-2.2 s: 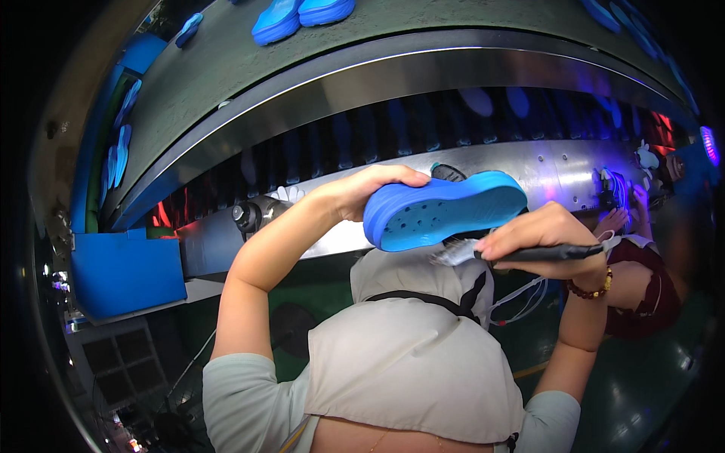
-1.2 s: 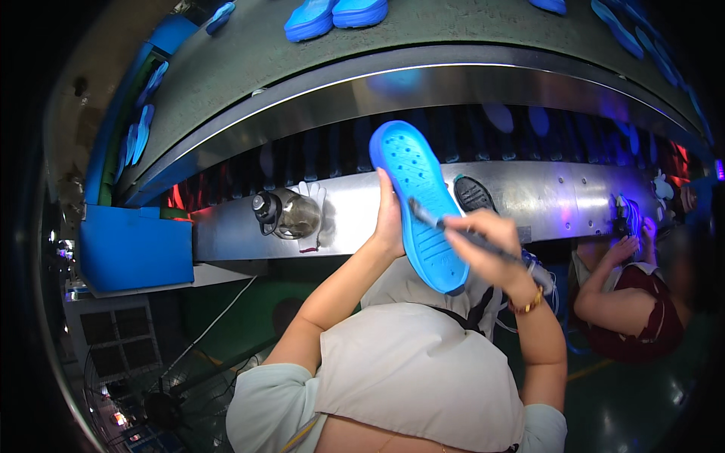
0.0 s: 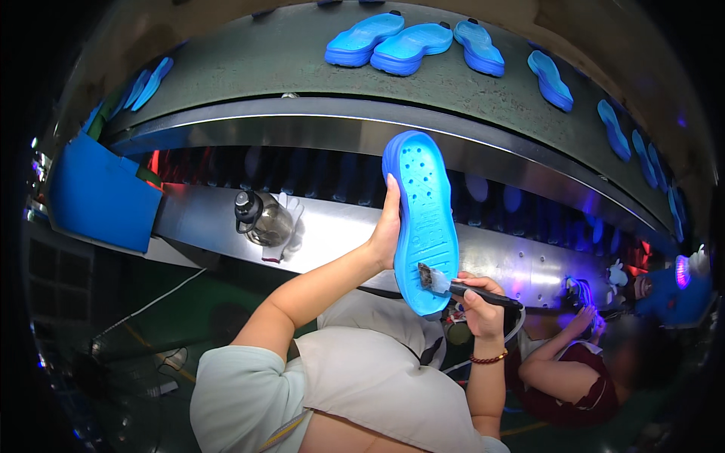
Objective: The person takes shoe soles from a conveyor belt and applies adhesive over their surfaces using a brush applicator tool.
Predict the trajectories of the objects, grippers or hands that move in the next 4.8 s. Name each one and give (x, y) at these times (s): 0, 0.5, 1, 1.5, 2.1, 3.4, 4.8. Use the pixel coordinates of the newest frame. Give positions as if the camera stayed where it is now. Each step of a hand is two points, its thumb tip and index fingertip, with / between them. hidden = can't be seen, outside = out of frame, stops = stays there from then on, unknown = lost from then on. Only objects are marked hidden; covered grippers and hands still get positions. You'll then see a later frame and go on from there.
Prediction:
black-handled adhesive brush: (471, 291) (479, 288) (477, 277) (447, 281) (464, 288) (508, 293) (457, 252)
blue shoe sole: (421, 222) (431, 220) (449, 179) (428, 173) hidden (438, 258) (176, 75)
left hand: (382, 175)/(442, 189) (412, 166)/(450, 183) (328, 206)/(444, 186) (364, 176)/(402, 155) unknown
right hand: (466, 294)/(465, 283) (477, 290)/(476, 277) (486, 284)/(482, 265) (437, 288)/(444, 273) (450, 292)/(451, 278) (493, 302)/(488, 289) (466, 255)/(460, 244)

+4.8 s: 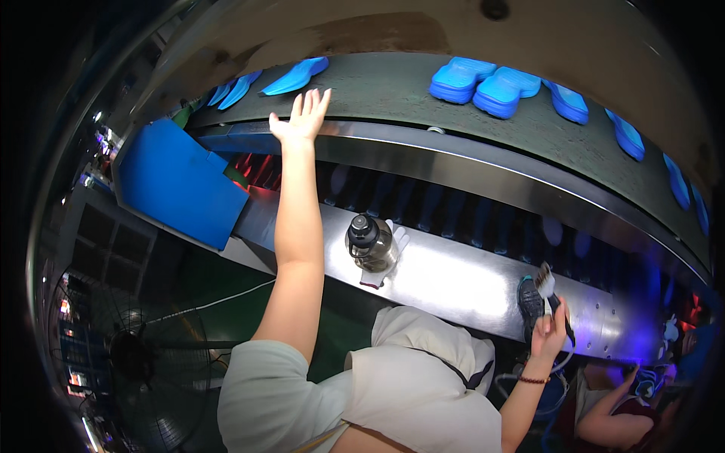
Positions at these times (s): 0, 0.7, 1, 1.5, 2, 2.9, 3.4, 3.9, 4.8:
black-handled adhesive brush: (555, 304) (543, 344) (548, 347) (559, 349) (555, 359) (587, 299) (573, 288) (542, 335) (612, 341)
blue shoe sole: (460, 79) (460, 79) (447, 73) (529, 85) (612, 114) (484, 278) (536, 300) (533, 285) (613, 301)
blue shoe sole: (505, 91) (505, 91) (505, 91) (524, 97) (620, 126) (624, 137) (626, 145) stops
blue shoe sole: (566, 101) (566, 101) (566, 101) (566, 101) (645, 148) (647, 154) stops
left hand: (274, 115)/(301, 93) (460, 79)/(430, 83) (437, 61)/(417, 70) (527, 102)/(503, 80) (610, 145)/(587, 119) (433, 265)/(497, 277) (499, 248)/(550, 275) (495, 245)/(537, 267) (572, 259)/(604, 286)
right hand: (563, 308)/(559, 297) (552, 348)/(550, 341) (555, 354)/(554, 347) (565, 353)/(565, 346) (558, 363)/(559, 357) (590, 302)/(588, 290) (573, 288)/(572, 276) (533, 328)/(537, 319) (603, 339)/(607, 331)

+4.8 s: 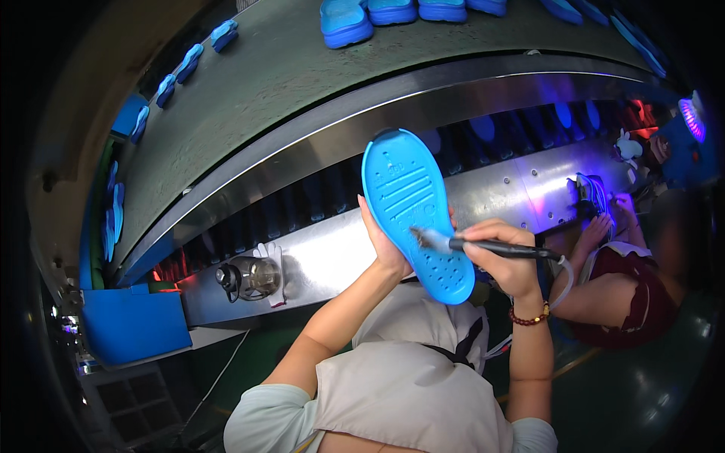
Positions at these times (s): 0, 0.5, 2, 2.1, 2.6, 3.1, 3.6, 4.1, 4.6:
black-handled adhesive brush: (485, 246) (482, 292) (354, 294) (342, 273) (406, 303) (426, 302) (442, 277) (425, 253) (389, 323)
blue shoe sole: (416, 215) (381, 200) (313, 200) (318, 207) (360, 259) (363, 250) (369, 232) (370, 252) (330, 240)
left hand: (356, 196)/(435, 186) (323, 186)/(394, 167) (268, 238)/(310, 218) (275, 235)/(320, 218) (328, 242)/(357, 253) (309, 236)/(346, 238) (302, 217)/(332, 222) (319, 215)/(389, 216) (276, 228)/(342, 198)
right hand: (466, 251)/(466, 238) (463, 299)/(460, 284) (339, 310)/(328, 297) (332, 285)/(321, 270) (389, 317)/(376, 305) (409, 312)/(397, 298) (424, 287)/(417, 274) (402, 259)/(402, 246) (368, 320)/(362, 310)

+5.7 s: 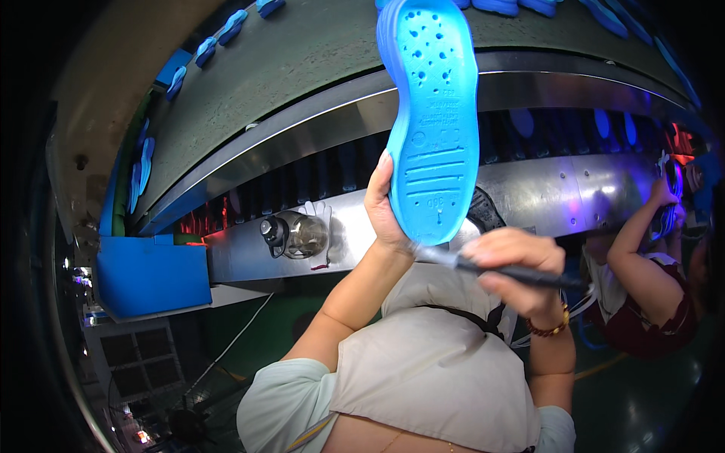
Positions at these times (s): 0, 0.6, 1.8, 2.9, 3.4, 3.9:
black-handled adhesive brush: (501, 268) (503, 273) (527, 221) (503, 225) (518, 234) (532, 249)
blue shoe sole: (432, 119) (498, 167) (486, 197) (183, 150) hidden hidden
left hand: (383, 155)/(423, 133) (426, 149)/(467, 157) (441, 190)/(469, 192) (157, 188)/(172, 157) (346, 28)/(325, 1) (476, 22)/outside
right hand: (484, 270)/(483, 252) (491, 279)/(488, 268) (513, 220)/(507, 213) (528, 209)/(497, 207) (542, 227)/(520, 222) (552, 245)/(534, 235)

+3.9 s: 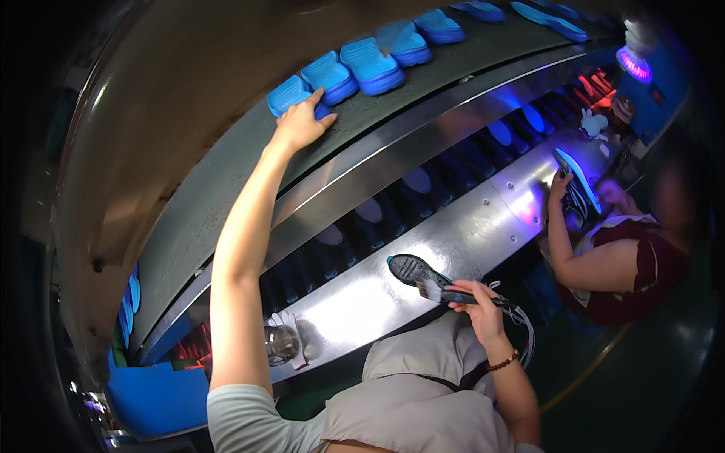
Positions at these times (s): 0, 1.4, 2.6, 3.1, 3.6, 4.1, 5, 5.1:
black-handled adhesive brush: (458, 297) (441, 269) (404, 298) (413, 333) (416, 328) (413, 311) (431, 338) (422, 329)
blue shoe sole: (291, 99) (397, 303) (381, 302) (335, 288) (314, 280) (313, 267) (388, 310) (381, 309)
left hand: (333, 116)/(320, 89) (344, 291)/(413, 278) (330, 287)/(387, 268) (289, 299)/(343, 263) (267, 292)/(315, 251) (258, 275)/(320, 233) (352, 308)/(383, 301) (342, 308)/(375, 303)
right hand: (476, 285)/(456, 283) (442, 272)/(435, 264) (392, 306)/(386, 297) (403, 343)/(391, 334) (407, 338)/(397, 328) (412, 320)/(404, 308) (424, 352)/(410, 345) (416, 340)/(405, 333)

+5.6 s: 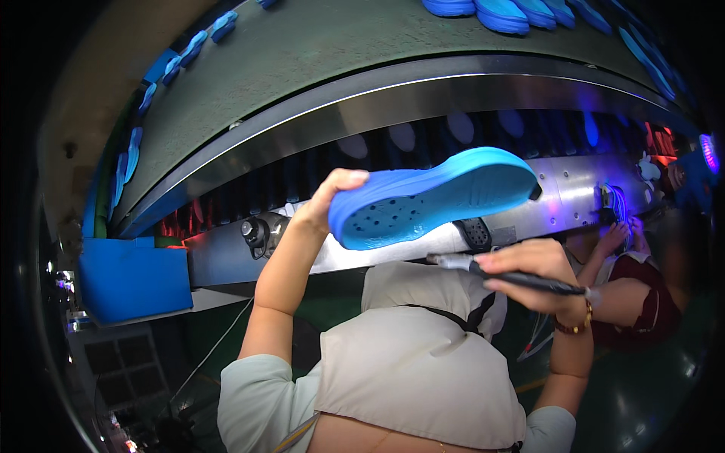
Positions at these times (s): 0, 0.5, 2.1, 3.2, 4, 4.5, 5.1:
black-handled adhesive brush: (510, 275) (475, 244) (488, 238) (506, 256) (519, 237) (527, 212) (504, 239)
blue shoe sole: (433, 199) (419, 200) (444, 124) (477, 206) (445, 207) (477, 207) (285, 48)
left hand: (355, 172)/(395, 178) (358, 156)/(437, 150) (404, 154)/(452, 141) (445, 180)/(463, 198) (418, 187)/(434, 204) (450, 193)/(469, 206) (250, 84)/(282, 59)
right hand: (494, 283)/(488, 269) (459, 240)/(459, 232) (482, 244)/(480, 228) (487, 268)/(477, 255) (505, 251)/(499, 238) (516, 204)/(519, 198) (505, 238)/(502, 231)

